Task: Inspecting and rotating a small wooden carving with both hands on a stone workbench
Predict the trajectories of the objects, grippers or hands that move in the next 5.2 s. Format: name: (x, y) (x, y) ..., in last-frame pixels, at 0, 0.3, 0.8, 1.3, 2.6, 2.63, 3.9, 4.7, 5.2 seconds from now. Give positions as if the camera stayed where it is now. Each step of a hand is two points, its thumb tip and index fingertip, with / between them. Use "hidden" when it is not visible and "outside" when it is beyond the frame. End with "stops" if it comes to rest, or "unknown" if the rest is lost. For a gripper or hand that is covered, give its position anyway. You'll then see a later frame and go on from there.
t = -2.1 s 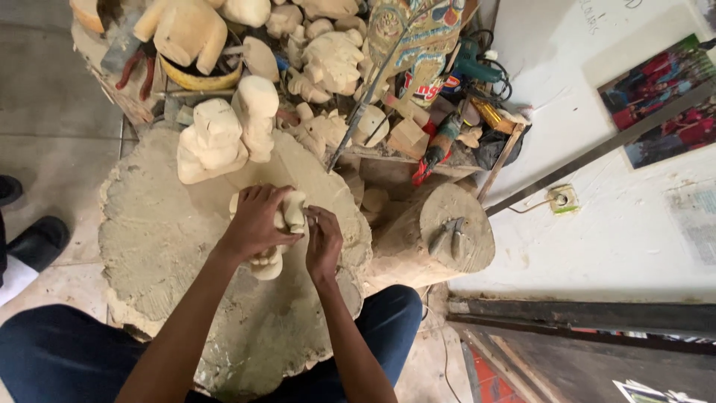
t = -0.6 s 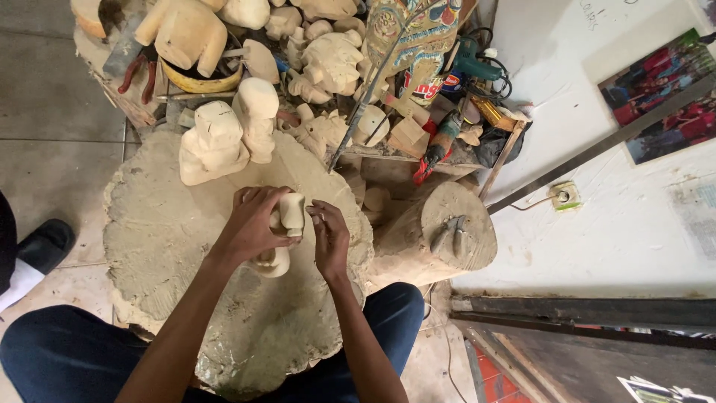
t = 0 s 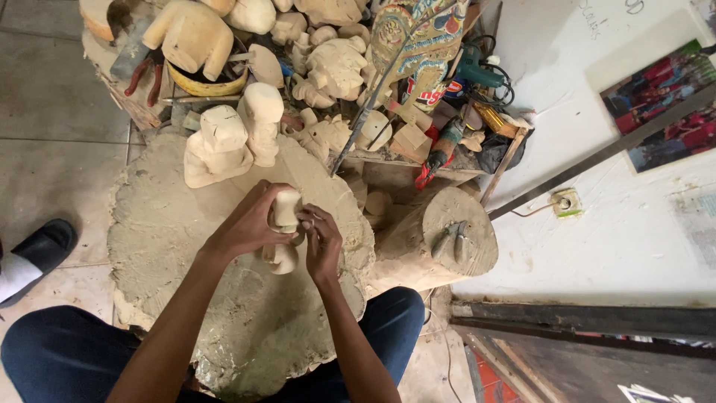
small folded gray sandpaper: (303, 218) (311, 211) (303, 214) (304, 218) (306, 214) (310, 212) (319, 206) (307, 209) (307, 211)
right hand: (306, 219)/(299, 213) (310, 212)/(304, 207) (304, 213)/(296, 207) (304, 221)/(299, 216) (308, 216)/(299, 212) (310, 214)/(302, 210) (320, 208)/(315, 204) (309, 211)/(303, 205) (307, 216)/(300, 212)

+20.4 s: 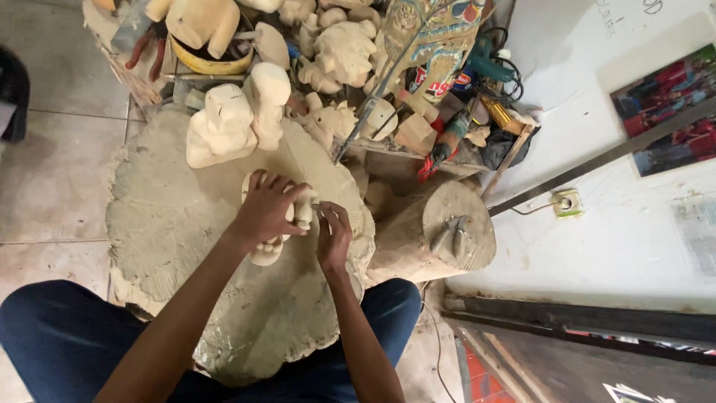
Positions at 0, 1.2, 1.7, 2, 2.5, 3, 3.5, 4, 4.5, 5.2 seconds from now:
left hand: (302, 234)/(306, 187) (295, 226)/(294, 188) (294, 226)/(293, 187) (295, 225)/(292, 186) (292, 224)/(291, 184) (294, 226)/(291, 187) (292, 226)/(288, 185) (291, 225)/(288, 186) (299, 229)/(303, 183) (293, 229)/(290, 179)

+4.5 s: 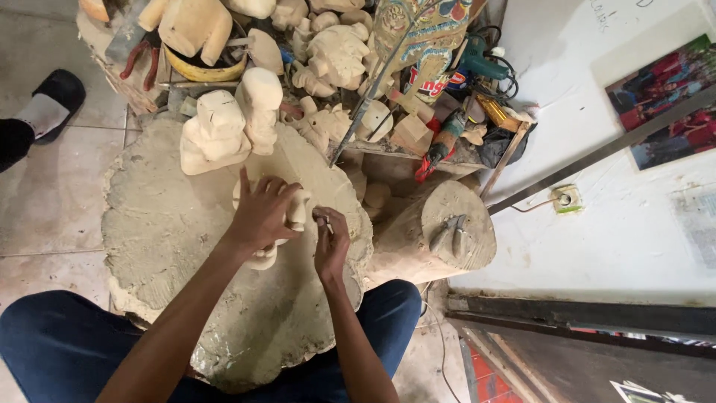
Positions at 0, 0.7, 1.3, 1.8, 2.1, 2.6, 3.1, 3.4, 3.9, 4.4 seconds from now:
small pale wooden figurine carving: (273, 222) (282, 220) (294, 211) (289, 212) (290, 213) (294, 208) (292, 210) stops
small folded gray sandpaper: (319, 217) (308, 209) (308, 204) (301, 202) (304, 205) (308, 198) (307, 197) (308, 197) (308, 201) (310, 203)
left hand: (296, 232)/(299, 186) (289, 232)/(285, 182) (302, 225)/(299, 175) (300, 219)/(289, 174) (300, 221)/(291, 178) (300, 212)/(295, 171) (297, 215)/(293, 176) (298, 219)/(294, 175) (302, 221)/(292, 180) (303, 223)/(291, 178)
right hand: (322, 217)/(316, 211) (312, 213)/(305, 206) (315, 213)/(307, 202) (298, 210)/(288, 202) (297, 211)/(286, 205) (308, 206)/(297, 197) (303, 203)/(293, 197) (303, 204)/(292, 197) (308, 211)/(297, 203) (315, 211)/(305, 201)

